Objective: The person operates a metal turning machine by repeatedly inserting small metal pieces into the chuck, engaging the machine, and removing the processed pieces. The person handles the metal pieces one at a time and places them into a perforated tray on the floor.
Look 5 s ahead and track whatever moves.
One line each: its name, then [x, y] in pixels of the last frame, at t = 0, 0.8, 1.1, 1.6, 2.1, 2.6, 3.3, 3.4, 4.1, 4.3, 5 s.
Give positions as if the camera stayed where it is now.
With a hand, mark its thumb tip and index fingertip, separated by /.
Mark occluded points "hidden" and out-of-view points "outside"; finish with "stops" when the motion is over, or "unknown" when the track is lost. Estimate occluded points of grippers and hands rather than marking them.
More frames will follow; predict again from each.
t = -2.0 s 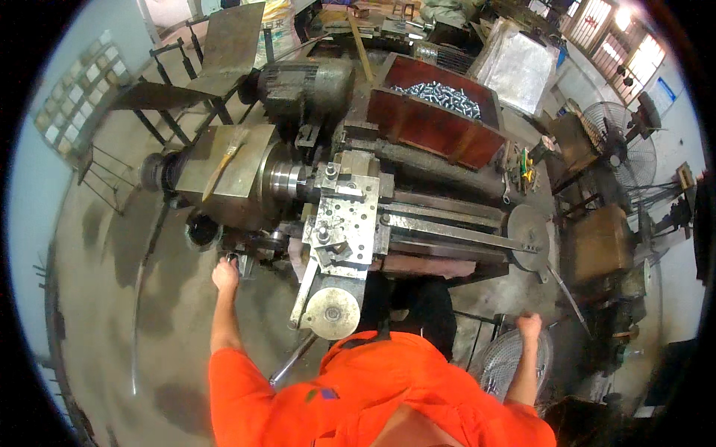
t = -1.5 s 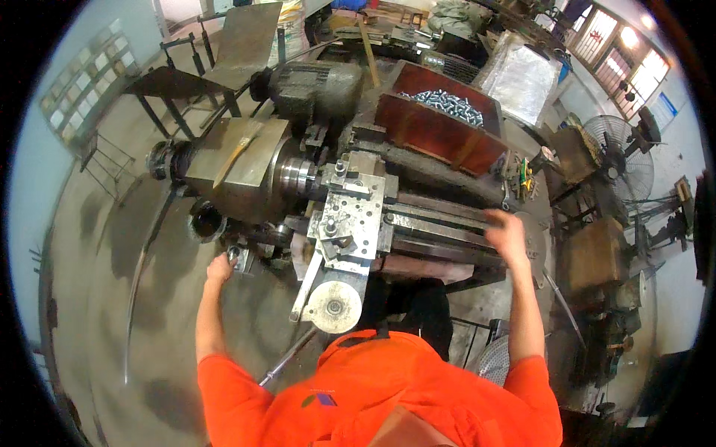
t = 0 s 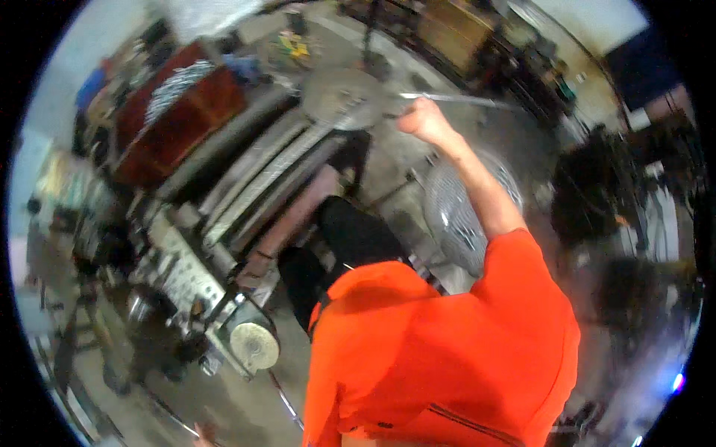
long steel chuck clamping lever: [173, 416] [179, 416] [203, 443] [203, 443] [203, 443] outside [192, 446] [188, 439] [194, 442] stops
steel carriage lever with dark disc: [461, 99] [461, 99] [461, 99] [461, 99] [461, 99] [461, 99] [461, 99] [461, 99] [458, 99] [464, 98] [443, 141]
perforated steel tool carriage: [188, 277] [188, 277] [188, 277] [188, 277] [188, 277] [188, 277] [188, 277] [188, 277] [188, 277] [192, 273] [202, 264]
small silver metal piece: hidden [463, 223] [299, 222] [211, 312] [158, 317] [155, 280] [147, 278] stops
left hand: [192, 418]/[199, 421] [195, 422]/[190, 425] [175, 353]/[177, 341] [206, 308]/[224, 316] [172, 356]/[172, 347] [229, 441]/[230, 446] [194, 442]/[187, 442] [189, 420]/[182, 422] [216, 374]/[207, 372] [243, 381]/[234, 375] [290, 367]/[287, 360]
right hand: [405, 128]/[402, 119] [463, 224]/[463, 221] [340, 232]/[311, 228] [241, 318]/[219, 318] [179, 311]/[169, 314] [160, 279]/[159, 274] [157, 278]/[150, 274] [161, 263]/[147, 259] [434, 105]/[429, 83] [451, 106]/[453, 90] [447, 149]/[453, 139]

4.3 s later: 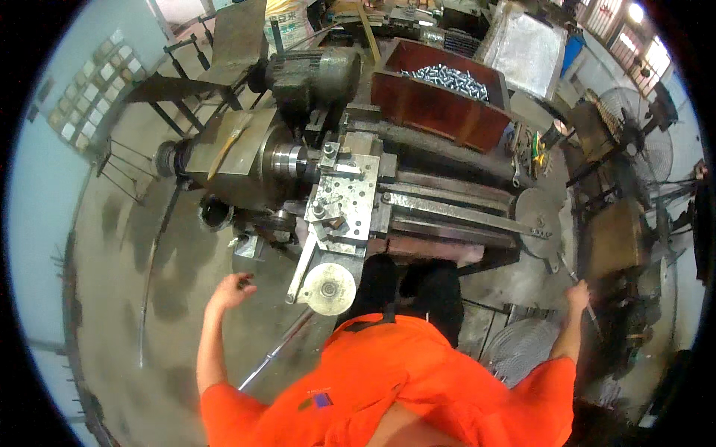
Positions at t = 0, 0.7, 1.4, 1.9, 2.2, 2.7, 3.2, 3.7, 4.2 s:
long steel chuck clamping lever: [150, 268] [150, 268] [150, 268] [150, 268] [150, 268] [150, 268] [168, 285] [182, 293] [178, 268]
steel carriage lever with dark disc: [582, 295] [550, 308] [587, 282] [580, 295] stops
small silver metal piece: [310, 163] [310, 163] [310, 163] [310, 163] [310, 163] [310, 163] [308, 158] [311, 161] [437, 76]
left hand: [254, 290]/[251, 277] [303, 326]/[307, 319] [290, 324]/[293, 318] [242, 246]/[232, 243] [252, 243]/[243, 244] [179, 228]/[174, 224] [171, 285]/[167, 297] [187, 296]/[181, 301] [187, 277]/[180, 275]
right hand: [569, 291]/[580, 283] [542, 315]/[551, 313] [578, 278]/[589, 273] [530, 311]/[535, 303] [529, 288]/[533, 276] [384, 172]/[373, 152] [314, 174]/[313, 164] [319, 172]/[322, 164] [430, 101]/[429, 83]

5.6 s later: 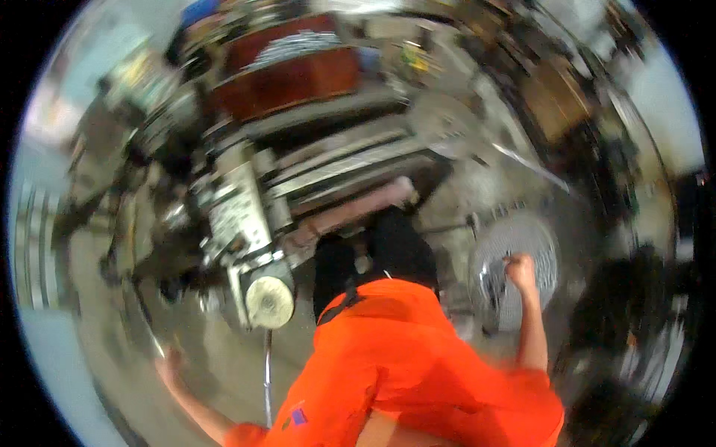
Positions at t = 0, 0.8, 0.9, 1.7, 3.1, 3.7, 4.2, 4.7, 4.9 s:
long steel chuck clamping lever: [160, 351] [187, 379] [187, 378] [153, 374] stops
chrome cross-slide lever with pale disc: [267, 378] [267, 378] [267, 378] [267, 378] [267, 378] [265, 363] [267, 360] [268, 368] [268, 368]
steel carriage lever with dark disc: [535, 169] [535, 169] [535, 169] hidden [535, 174] [501, 193] [531, 157] [528, 163] [539, 171]
small silver metal piece: [508, 259] [202, 202] [203, 202] [201, 204] [195, 206] stops
left hand: [170, 346]/[172, 351] [196, 376]/[187, 378] [195, 376]/[186, 378] [158, 378]/[156, 378] [238, 336]/[234, 329] [287, 339]/[286, 334] [285, 344]/[283, 341] [226, 323]/[219, 322] [209, 307]/[200, 308]
right hand: [507, 266]/[509, 261] [220, 203]/[213, 201] [221, 203]/[214, 201] [214, 205]/[210, 203] [516, 174]/[523, 168] [502, 206]/[509, 197] [521, 158]/[528, 150] [523, 169]/[534, 153] [520, 184]/[529, 167]

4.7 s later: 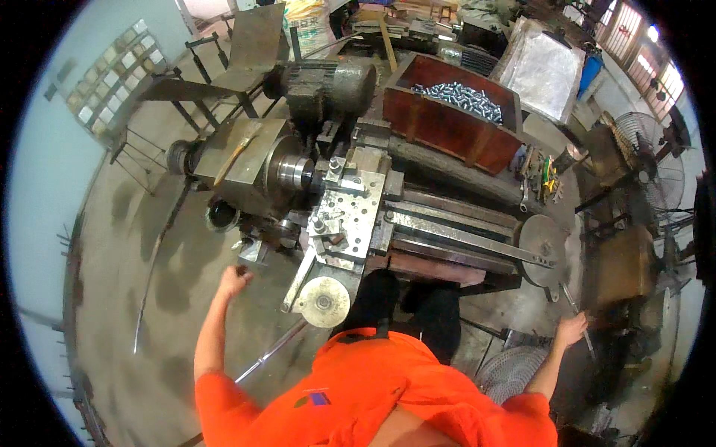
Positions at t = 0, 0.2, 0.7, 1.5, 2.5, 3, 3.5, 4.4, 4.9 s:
long steel chuck clamping lever: [151, 263] [151, 263] [151, 263] [180, 286] [179, 213] [179, 210] [181, 240] [186, 289] [148, 264]
small silver metal piece: hidden hidden hidden hidden hidden [477, 394] [514, 295] [318, 177] [323, 171]
left hand: [252, 276]/[245, 271] [244, 251]/[235, 245] [253, 248]/[246, 246] [184, 279]/[179, 290] [190, 243]/[187, 249] [191, 239]/[187, 244] [187, 245]/[181, 246] [193, 290]/[185, 292] [147, 267]/[145, 265]
right hand: [569, 318]/[584, 310] [560, 329]/[575, 320] [543, 294]/[547, 283] [320, 187]/[321, 176] [535, 374]/[537, 371] [473, 399]/[476, 398] [510, 322]/[503, 303] [318, 186]/[324, 176] [323, 176]/[334, 168]

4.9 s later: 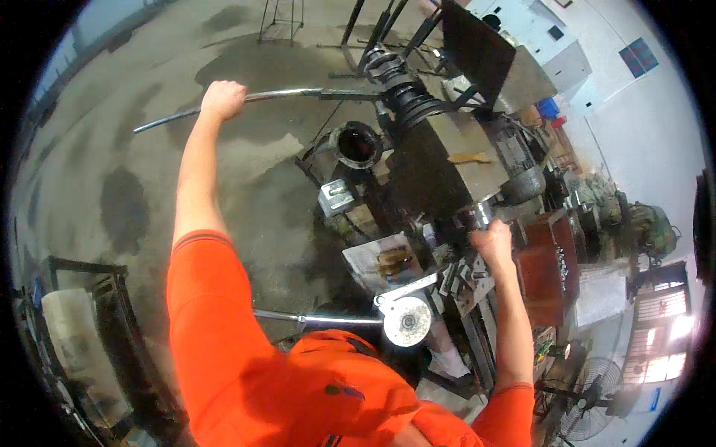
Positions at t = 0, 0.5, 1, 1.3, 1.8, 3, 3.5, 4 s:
steel carriage lever with dark disc: hidden hidden outside outside [474, 441] outside stops
left hand: [236, 101]/[236, 96] [330, 194]/[328, 181] [308, 191]/[307, 180] [319, 258]/[330, 252] [330, 309]/[335, 304] [330, 187]/[325, 175] [325, 189]/[324, 176] [265, 98]/[255, 92]
right hand: [478, 232]/[486, 233] [512, 334]/[520, 320] [477, 436]/[492, 433] [469, 442]/[473, 443] [447, 441]/[452, 444] [444, 440]/[449, 440] [484, 405]/[490, 398] [476, 243]/[480, 231]

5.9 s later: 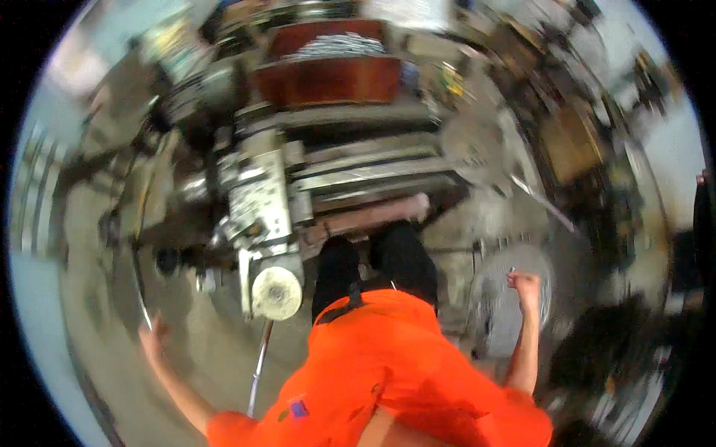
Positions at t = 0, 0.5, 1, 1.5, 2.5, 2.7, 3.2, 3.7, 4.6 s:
long steel chuck clamping lever: [148, 324] [170, 349] [178, 357] [134, 343] stops
chrome cross-slide lever with pale disc: [258, 369] [258, 369] [258, 369] [258, 369] [258, 369] [258, 369] [266, 349] [263, 353] [295, 348]
steel carriage lever with dark disc: [544, 203] [544, 203] [544, 203] [544, 203] [548, 202] [545, 200] [519, 225] [545, 193] [543, 197]
perforated steel tool carriage: [257, 201] [257, 201] [257, 201] [257, 201] [257, 201] [257, 201] [257, 199] [257, 205] [295, 196]
small silver metal piece: [512, 272] [217, 180] stops
left hand: [152, 319]/[156, 326] [177, 351]/[164, 348] [183, 358]/[178, 363] [136, 357]/[134, 355] [209, 308]/[200, 302] [237, 324]/[232, 315] [279, 332]/[276, 329] [275, 337]/[272, 335] [211, 273]/[208, 280]
right hand: [511, 281]/[505, 277] [241, 190]/[234, 179] [223, 193]/[225, 182] [226, 192]/[231, 179] [532, 200]/[541, 190] [534, 204]/[541, 195] [517, 234]/[523, 231] [533, 192]/[542, 187] [480, 233]/[482, 215]

